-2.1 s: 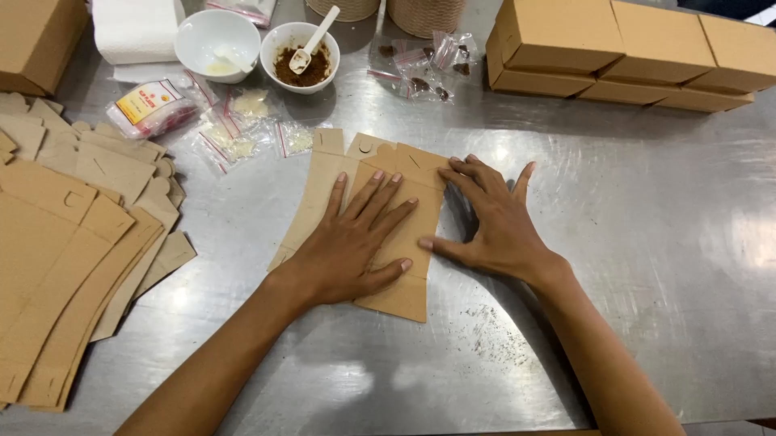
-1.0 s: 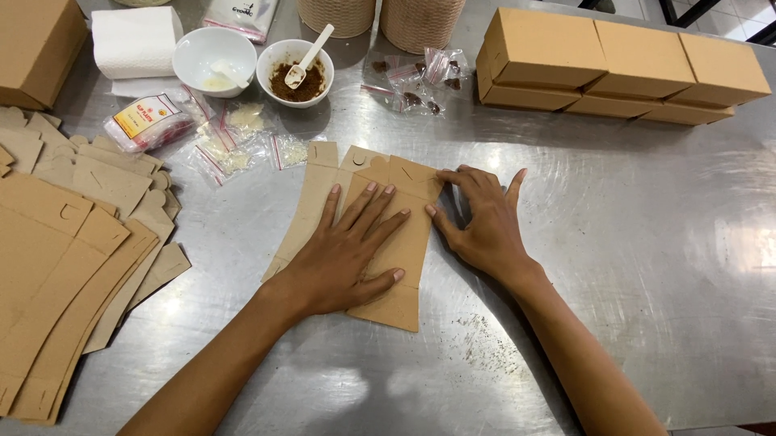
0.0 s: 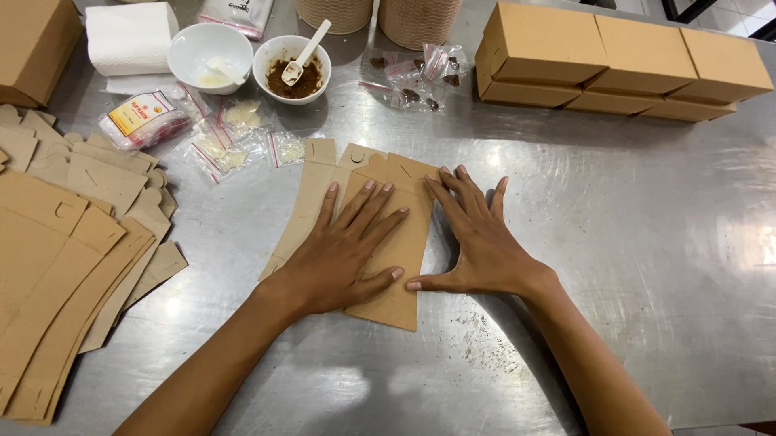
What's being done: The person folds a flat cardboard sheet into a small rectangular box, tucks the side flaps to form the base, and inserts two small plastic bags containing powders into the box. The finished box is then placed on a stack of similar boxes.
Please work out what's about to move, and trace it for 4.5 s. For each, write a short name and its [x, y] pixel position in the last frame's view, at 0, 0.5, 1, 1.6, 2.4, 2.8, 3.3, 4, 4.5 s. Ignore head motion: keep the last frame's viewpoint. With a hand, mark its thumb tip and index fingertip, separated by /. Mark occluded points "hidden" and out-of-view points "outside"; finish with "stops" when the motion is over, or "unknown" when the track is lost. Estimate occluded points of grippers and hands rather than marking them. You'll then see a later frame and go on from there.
brown die-cut cardboard box blank: [361, 234] [363, 234] [364, 235] [366, 235] [393, 235] [405, 240] [402, 242] [399, 244] [382, 244]
left hand: [401, 273]/[408, 214] [369, 209]/[345, 162] [366, 198]/[348, 159] [347, 182]/[352, 194] [412, 254]/[445, 233] [439, 309]/[449, 268] [342, 198]/[316, 156] [334, 192]/[323, 141] [317, 183]/[324, 143]
right hand: [410, 294]/[424, 181] [426, 212]/[440, 168] [415, 243]/[437, 174] [410, 268]/[432, 177] [484, 170]/[458, 154] [525, 158]/[493, 144] [502, 215]/[474, 210] [464, 216]/[439, 219] [436, 233]/[402, 226]

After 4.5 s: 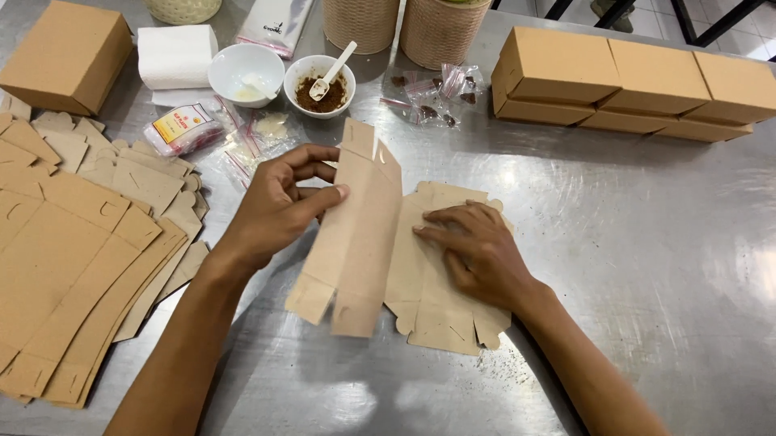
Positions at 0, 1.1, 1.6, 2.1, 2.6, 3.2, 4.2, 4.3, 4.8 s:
brown die-cut cardboard box blank: [398, 252] [437, 265] [436, 272] stops
left hand: [339, 192]/[347, 155] [406, 254]/[414, 240] [376, 220]/[366, 189] [382, 265]/[371, 182] [387, 309]/[381, 194] [379, 245]/[372, 175] [394, 297]/[393, 193] [392, 307]/[392, 192] [391, 325]/[395, 196]
right hand: [450, 243]/[417, 236] [413, 268]/[412, 212] [399, 301]/[398, 221] stops

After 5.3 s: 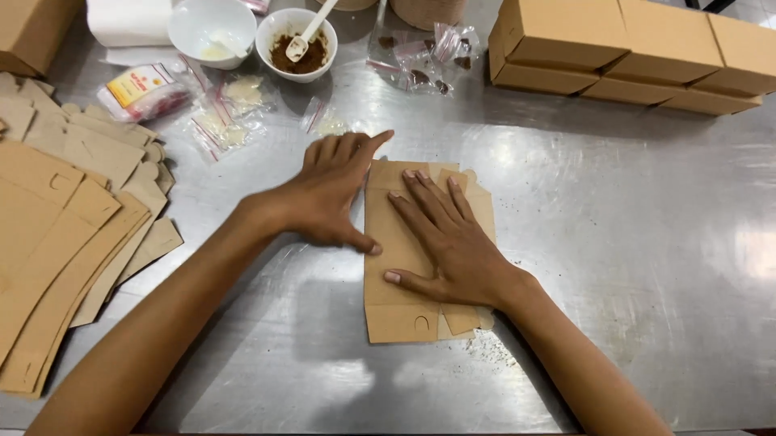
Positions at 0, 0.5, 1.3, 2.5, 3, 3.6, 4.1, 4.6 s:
left hand: [377, 259]/[389, 136] [372, 203]/[386, 140] [368, 235]/[383, 149] [370, 295]/[407, 153] [371, 231]/[380, 117] [369, 229]/[365, 96] [368, 293]/[399, 144] [370, 306]/[416, 160]
right hand: [386, 278]/[384, 197] [387, 280]/[384, 194] [385, 279]/[384, 194] [392, 254]/[388, 190] stops

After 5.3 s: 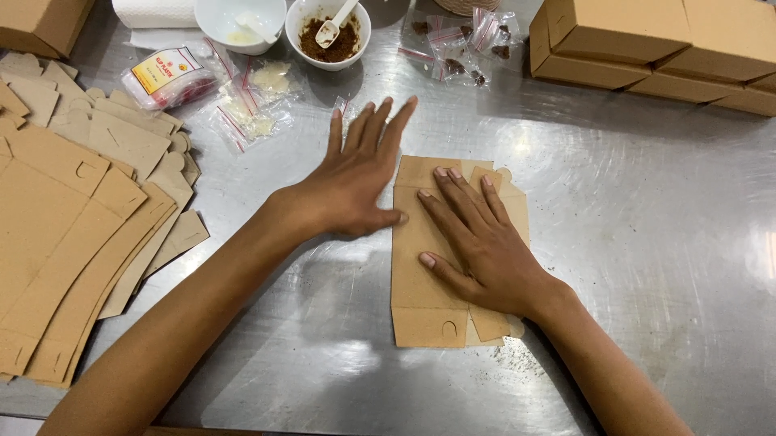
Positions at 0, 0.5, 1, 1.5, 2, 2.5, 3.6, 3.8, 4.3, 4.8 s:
brown die-cut cardboard box blank: [456, 251] [457, 253] [460, 258] [468, 269] [468, 243] [414, 232] [390, 211] [389, 212] [376, 191] [367, 194]
left hand: [404, 225]/[413, 100] [403, 219]/[411, 106] [398, 284]/[404, 148] [474, 391]/[478, 269] [429, 280]/[433, 276] [333, 287]/[326, 286] [463, 314]/[457, 301] [461, 265]/[459, 265] [408, 203]/[419, 195] [437, 237]/[448, 225]
right hand: [422, 257]/[418, 190] [426, 255]/[423, 189] [505, 180]/[483, 153] [531, 172]/[510, 158] [546, 168]/[526, 149] [535, 170]/[517, 158] [543, 166]/[525, 151] [563, 160]/[548, 145] [503, 244]/[534, 189] [461, 263]/[460, 251]

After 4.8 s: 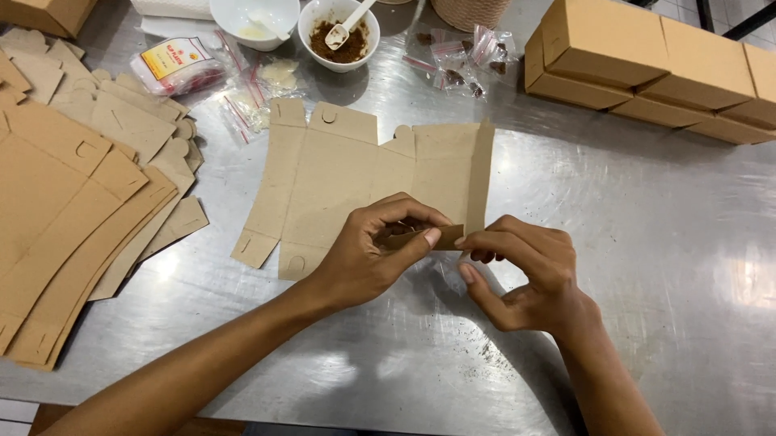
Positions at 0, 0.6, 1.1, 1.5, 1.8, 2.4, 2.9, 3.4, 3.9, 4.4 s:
brown die-cut cardboard box blank: [373, 191] [370, 188] [364, 189] [359, 191] [359, 193] [357, 193] [359, 194] [355, 195] [350, 196] [380, 231]
left hand: [439, 236]/[450, 225] [437, 236]/[438, 215] [436, 236]/[435, 215] [439, 236]/[437, 213] [441, 248]/[446, 220] [437, 240]/[445, 219] [439, 239]/[445, 227] [440, 241]/[446, 228] [440, 247]/[446, 237] [458, 308]/[469, 313]
right hand: [460, 262]/[460, 250] [466, 251]/[469, 256] [461, 242]/[463, 247] [454, 240]/[457, 242] [464, 232]/[469, 204] [468, 233]/[469, 193] [471, 236]/[473, 234] [460, 237]/[462, 241] [486, 209]/[483, 183] [481, 204]/[492, 174]

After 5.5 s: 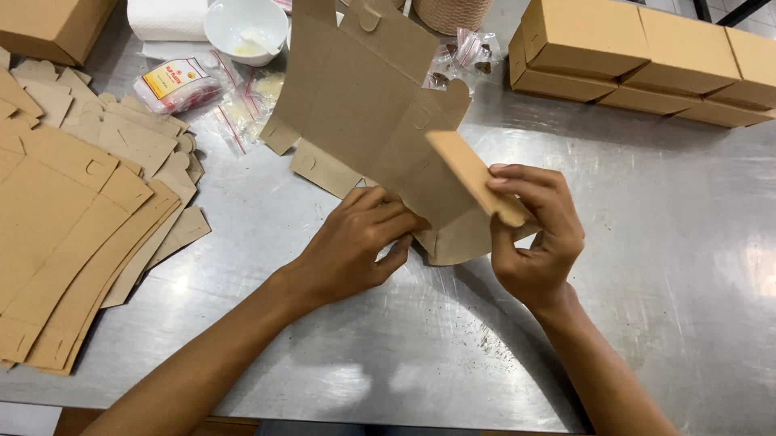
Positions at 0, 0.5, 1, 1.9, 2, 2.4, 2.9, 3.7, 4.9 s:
brown die-cut cardboard box blank: [394, 151] [372, 174] [373, 178] [363, 188] [363, 188] [359, 185] [357, 184] [359, 180] [361, 177]
left hand: [410, 238]/[421, 234] [428, 227]/[432, 217] [431, 229]/[439, 218] [442, 258]/[445, 229] [442, 256]/[445, 228] [443, 246]/[446, 239] [446, 243]/[447, 243] [431, 244]/[426, 243] [430, 244]/[429, 242]
right hand: [497, 196]/[493, 183] [467, 230]/[450, 230] [493, 256]/[468, 225] [463, 232]/[469, 214] [461, 233]/[466, 215] [451, 257]/[453, 215] [433, 264]/[449, 214] [443, 264]/[463, 213] [440, 274]/[457, 214]

